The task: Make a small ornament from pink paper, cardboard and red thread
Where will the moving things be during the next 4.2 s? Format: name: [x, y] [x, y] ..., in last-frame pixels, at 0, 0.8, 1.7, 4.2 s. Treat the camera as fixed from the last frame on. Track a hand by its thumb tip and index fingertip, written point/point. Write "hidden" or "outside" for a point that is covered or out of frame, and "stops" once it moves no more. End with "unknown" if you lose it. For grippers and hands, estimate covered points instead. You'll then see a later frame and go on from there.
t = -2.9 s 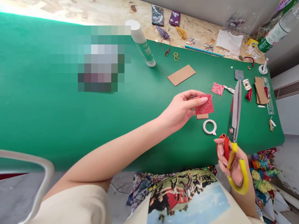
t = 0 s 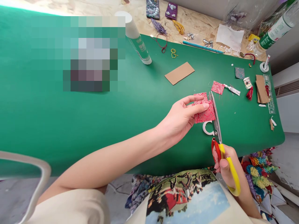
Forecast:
red and yellow handled scissors: [218, 134] [228, 132] [219, 137] hidden
right hand: [225, 165]/[218, 162] [246, 167]/[220, 160] [247, 203]/[205, 153] unknown

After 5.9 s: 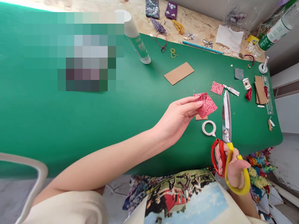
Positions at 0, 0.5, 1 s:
left hand: [205, 102]/[206, 101] [196, 101]/[203, 97] [206, 104]/[206, 102]

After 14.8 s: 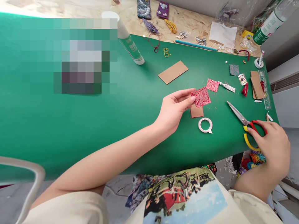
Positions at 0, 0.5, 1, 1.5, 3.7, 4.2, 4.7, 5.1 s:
pink patterned paper square: [201, 97] [196, 73] [192, 77] [191, 77] [198, 98] [199, 99] [199, 98] [196, 98]
pink patterned paper square: [194, 96] [194, 96] [192, 97] hidden [191, 80] stops
red thread tassel: [245, 90] [245, 90] [245, 90] [245, 90] [245, 90] [245, 90] [246, 69] [194, 78]
left hand: [200, 97]/[196, 91] [195, 78]/[187, 69] [185, 81]/[181, 71] [190, 85]/[183, 77] [196, 101]/[195, 103] [195, 100]/[194, 103] [191, 102]/[193, 103] [169, 73]/[172, 73]
right hand: [250, 126]/[253, 122] [213, 78]/[209, 78] [197, 95]/[195, 95] [201, 70]/[200, 68] unknown

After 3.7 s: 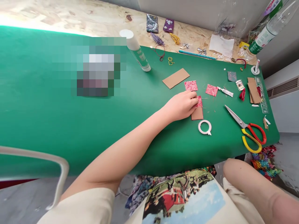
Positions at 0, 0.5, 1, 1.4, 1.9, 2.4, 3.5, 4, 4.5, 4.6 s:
red thread tassel: [242, 95] [242, 95] [242, 76] [194, 84] [200, 84] [204, 83] [220, 85] [218, 85] [224, 75] [222, 83]
dark red cord loop: [160, 53] [160, 53] [160, 53] [160, 53] [161, 49] hidden [197, 91] [196, 95] [195, 87] [196, 87]
left hand: [196, 105]/[195, 106] [195, 104]/[194, 106] [192, 105]/[194, 106] [172, 79]/[175, 79] [166, 60]/[166, 57] unknown

